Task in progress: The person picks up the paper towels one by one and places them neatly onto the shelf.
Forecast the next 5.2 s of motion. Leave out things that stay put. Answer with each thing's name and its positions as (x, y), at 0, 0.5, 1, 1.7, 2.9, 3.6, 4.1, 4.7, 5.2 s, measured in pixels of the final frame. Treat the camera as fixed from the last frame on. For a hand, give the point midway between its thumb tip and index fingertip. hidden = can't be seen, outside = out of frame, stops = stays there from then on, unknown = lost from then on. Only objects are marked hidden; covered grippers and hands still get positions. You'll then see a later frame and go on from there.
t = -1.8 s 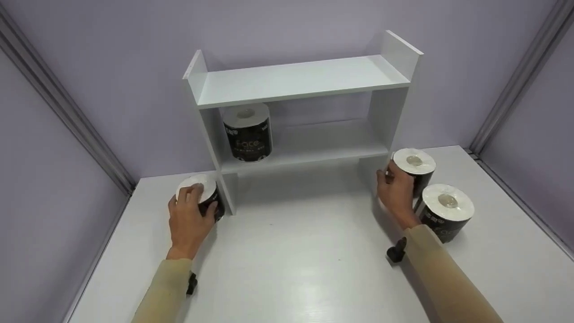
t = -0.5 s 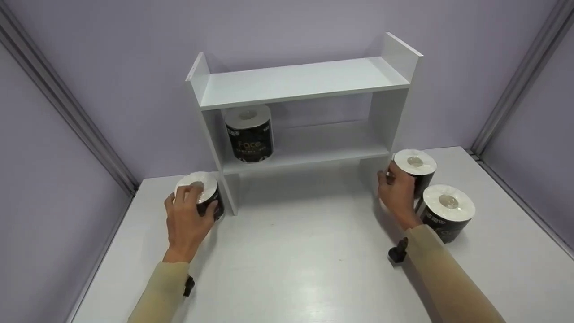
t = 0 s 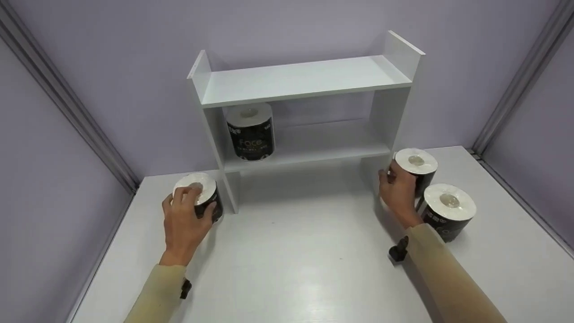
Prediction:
black-wrapped paper roll: (198, 198) (199, 201) (200, 206) (209, 208) (224, 209) (231, 207) (234, 201) (235, 194) (236, 189)
left hand: (211, 194) (212, 197) (212, 202) (220, 206) (236, 207) (243, 206) (246, 201) (247, 193) (247, 189)

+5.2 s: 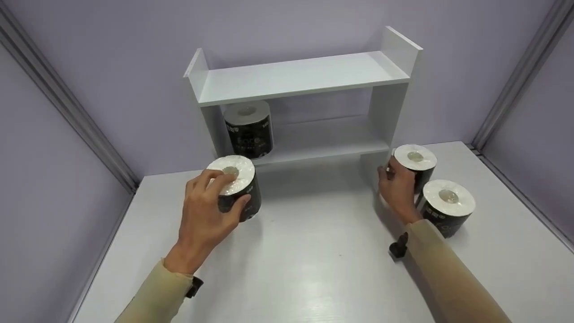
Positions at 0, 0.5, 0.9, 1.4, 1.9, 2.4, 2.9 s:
black-wrapped paper roll: (234, 188) (236, 185) (236, 182) (235, 178) (237, 174) (235, 168) (235, 162)
left hand: (245, 187) (248, 182) (247, 179) (246, 175) (249, 171) (246, 165) (246, 158)

